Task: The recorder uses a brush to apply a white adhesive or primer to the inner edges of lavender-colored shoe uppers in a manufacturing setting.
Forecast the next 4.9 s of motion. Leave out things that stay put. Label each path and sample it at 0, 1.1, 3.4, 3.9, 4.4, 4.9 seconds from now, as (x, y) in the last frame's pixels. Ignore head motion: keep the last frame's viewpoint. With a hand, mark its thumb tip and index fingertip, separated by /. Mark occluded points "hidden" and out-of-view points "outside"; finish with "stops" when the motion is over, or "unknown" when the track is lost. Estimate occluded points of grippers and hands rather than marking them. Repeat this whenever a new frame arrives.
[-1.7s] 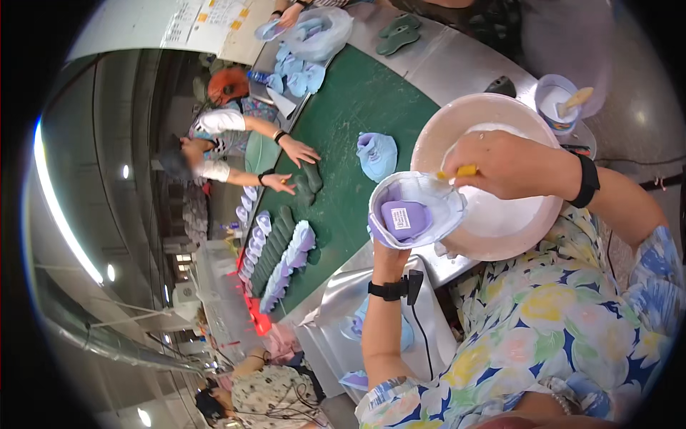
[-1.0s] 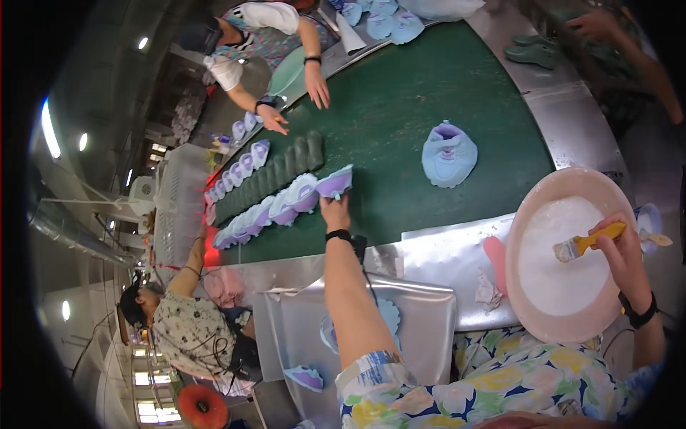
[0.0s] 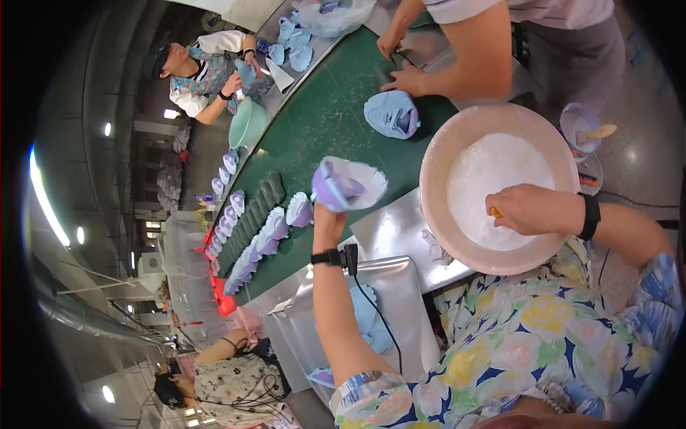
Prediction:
yellow-handled glue brush: (495, 212) (498, 158) (499, 168) (472, 176) (476, 207) (506, 146)
lavender and blue shoe upper: (348, 184) (415, 185) (311, 196) (304, 211) stops
lavender and blue shoe upper: (391, 114) (391, 114) (391, 114) (394, 159) (386, 185) (386, 195)
left hand: (333, 185)/(335, 175) (400, 201)/(367, 187) (318, 205)/(313, 199) (391, 148)/(379, 152) (384, 187)/(373, 187) (351, 189)/(354, 171)
right hand: (500, 226)/(498, 214) (498, 143)/(503, 148) (507, 155)/(508, 149) (472, 178)/(475, 168) (476, 218)/(476, 205) (508, 149)/(504, 135)

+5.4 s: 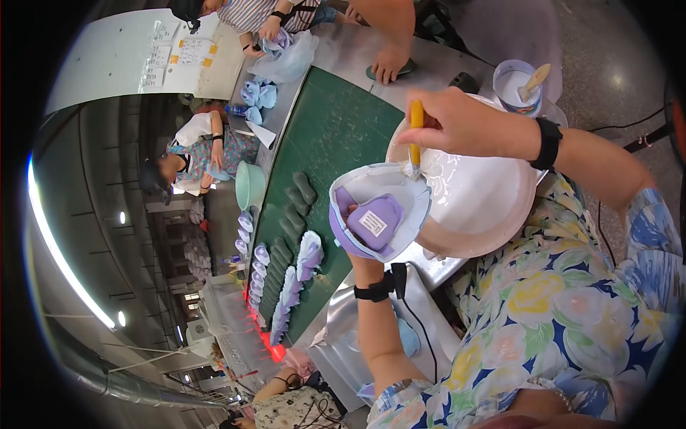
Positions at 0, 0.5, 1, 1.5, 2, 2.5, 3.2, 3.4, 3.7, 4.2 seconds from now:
yellow-handled glue brush: (415, 139) (426, 169) (420, 185) (419, 174) (415, 196) (412, 163) (463, 166) (463, 171) (479, 169) (485, 175)
lavender and blue shoe upper: (378, 212) (365, 203) (404, 237) (416, 230) (405, 223) (348, 223) (343, 240) (346, 207) (327, 222) (329, 218)
lavender and blue shoe upper: hidden hidden hidden hidden (357, 190) (357, 190) (357, 190) (366, 188) (371, 219) (421, 317)
left hand: (349, 216)/(345, 200) (367, 217)/(336, 217) (384, 222)/(390, 205) (399, 215)/(407, 200) (370, 216)/(376, 201) (337, 235)/(338, 225) (353, 210)/(331, 209) (382, 181)/(346, 174) (372, 219)/(352, 203) (351, 228)/(333, 220)
right hand: (408, 141)/(422, 123) (415, 155)/(430, 157) (430, 199)/(426, 181) (416, 187)/(420, 172) (426, 207)/(420, 195) (419, 156)/(418, 145) (467, 156)/(464, 148) (468, 161)/(465, 152) (486, 160)/(482, 151) (491, 166)/(489, 156)

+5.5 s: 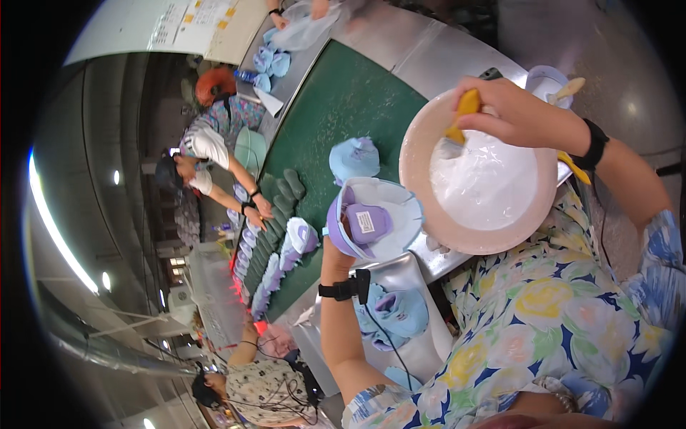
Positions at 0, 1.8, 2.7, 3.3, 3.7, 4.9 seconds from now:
yellow-handled glue brush: (461, 121) (471, 154) (441, 155) (477, 160) (455, 185) (462, 110)
lavender and blue shoe upper: (374, 220) (425, 217) (372, 195) (310, 219) (307, 229) (307, 229)
lavender and blue shoe upper: (354, 160) (354, 160) (354, 160) (354, 160) (344, 190) (417, 176)
left hand: (343, 208)/(350, 191) (391, 193)/(405, 176) (350, 208)/(343, 194) (324, 209)/(313, 198) (350, 201)/(344, 194) (394, 183)/(391, 165)
right hand: (462, 127)/(458, 111) (464, 160)/(462, 143) (438, 151)/(449, 140) (477, 147)/(481, 140) (459, 183)/(459, 172) (457, 124)/(460, 105)

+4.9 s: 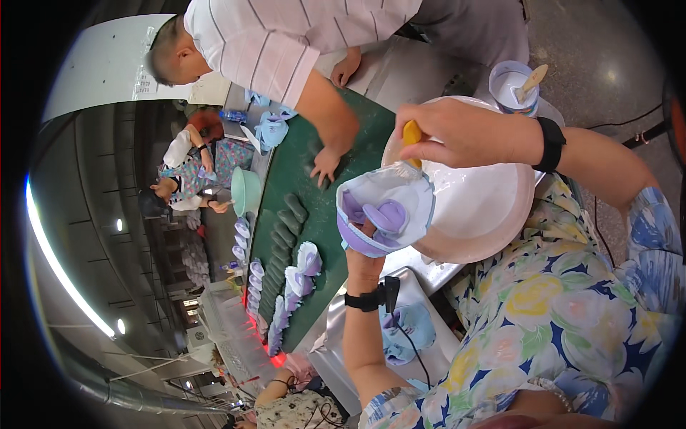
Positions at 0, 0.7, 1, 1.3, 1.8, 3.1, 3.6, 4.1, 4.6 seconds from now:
yellow-handled glue brush: (412, 143) (426, 178) (432, 159) (415, 226) (408, 176) (425, 183) (455, 171) (457, 198) (404, 154)
lavender and blue shoe upper: (385, 209) (370, 216) (384, 226) (416, 253) (425, 241) (328, 244) (321, 259) (314, 263) (314, 263)
lavender and blue shoe upper: (358, 218) (358, 218) (358, 218) (358, 218) (358, 218) (358, 218) (358, 218) (343, 204) (389, 218)
left hand: (369, 216)/(366, 198) (356, 231)/(342, 222) (357, 227)/(357, 212) (391, 235)/(399, 214) (401, 225)/(401, 207) (320, 255)/(318, 249) (329, 243)/(325, 246) (325, 210)/(320, 201) (358, 206)/(358, 192)
right hand: (409, 157)/(410, 138) (415, 160)/(429, 162) (433, 155)/(438, 144) (432, 242)/(419, 223) (400, 182)/(407, 166) (436, 177)/(429, 167) (455, 165)/(455, 156) (462, 209)/(460, 197) (409, 160)/(404, 140)

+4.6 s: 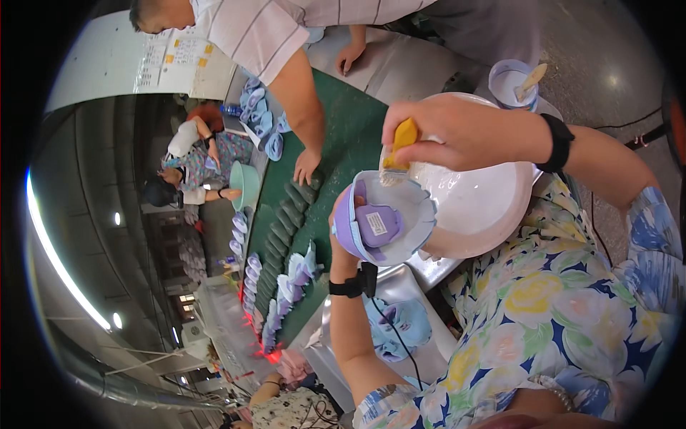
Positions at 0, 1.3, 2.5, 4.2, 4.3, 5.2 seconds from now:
yellow-handled glue brush: (399, 150) (402, 222) (444, 172) (469, 166) (470, 166) (478, 150)
lavender and blue shoe upper: (384, 218) (416, 252) (338, 225) (331, 256) (331, 251) (300, 247)
left hand: (353, 205)/(353, 190) (405, 221)/(404, 200) (338, 240)/(332, 233) (318, 256)/(317, 259) (321, 256)/(324, 259) (340, 312)/(333, 301)
right hand: (404, 157)/(399, 136) (415, 238)/(408, 219) (460, 170)/(449, 161) (479, 156)/(473, 150) (479, 155)/(473, 149) (477, 128)/(477, 128)

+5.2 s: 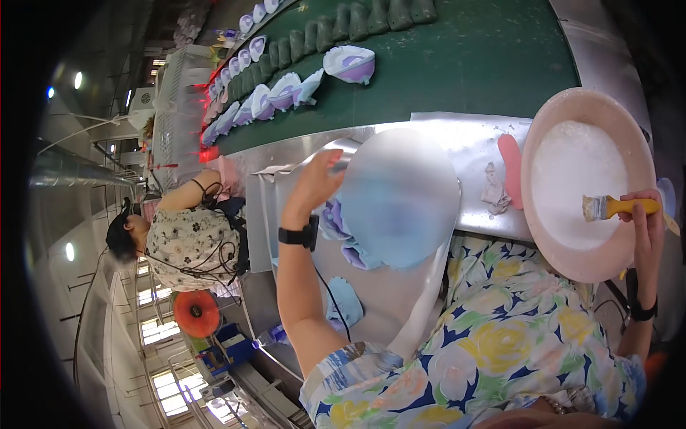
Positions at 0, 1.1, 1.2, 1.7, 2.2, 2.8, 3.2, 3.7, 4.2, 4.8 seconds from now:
yellow-handled glue brush: (620, 207) (572, 189) (598, 178) (663, 165) (631, 174) (650, 203) (628, 173) (624, 184) (617, 141) (601, 174)
lavender and blue shoe upper: (341, 218) (357, 196) (354, 171) (553, 140) (511, 102) (540, 182) (527, 181) (539, 168) (478, 102) (358, 61)
left hand: (341, 171)/(341, 153) (351, 193)/(339, 161) (350, 169)/(341, 135) (524, 98)/(521, 84) (478, 123)/(474, 91) (533, 145)/(541, 139) (511, 146)/(518, 141) (508, 125)/(518, 120) (446, 96)/(458, 95) (351, 74)/(343, 65)
right hand: (638, 204)/(633, 199) (573, 201)/(576, 188) (597, 186)/(599, 174) (660, 173)/(662, 161) (645, 164)/(631, 162) (643, 220)/(652, 201) (621, 182)/(629, 167) (620, 198)/(624, 187) (625, 148)/(629, 134) (615, 173)/(615, 164)

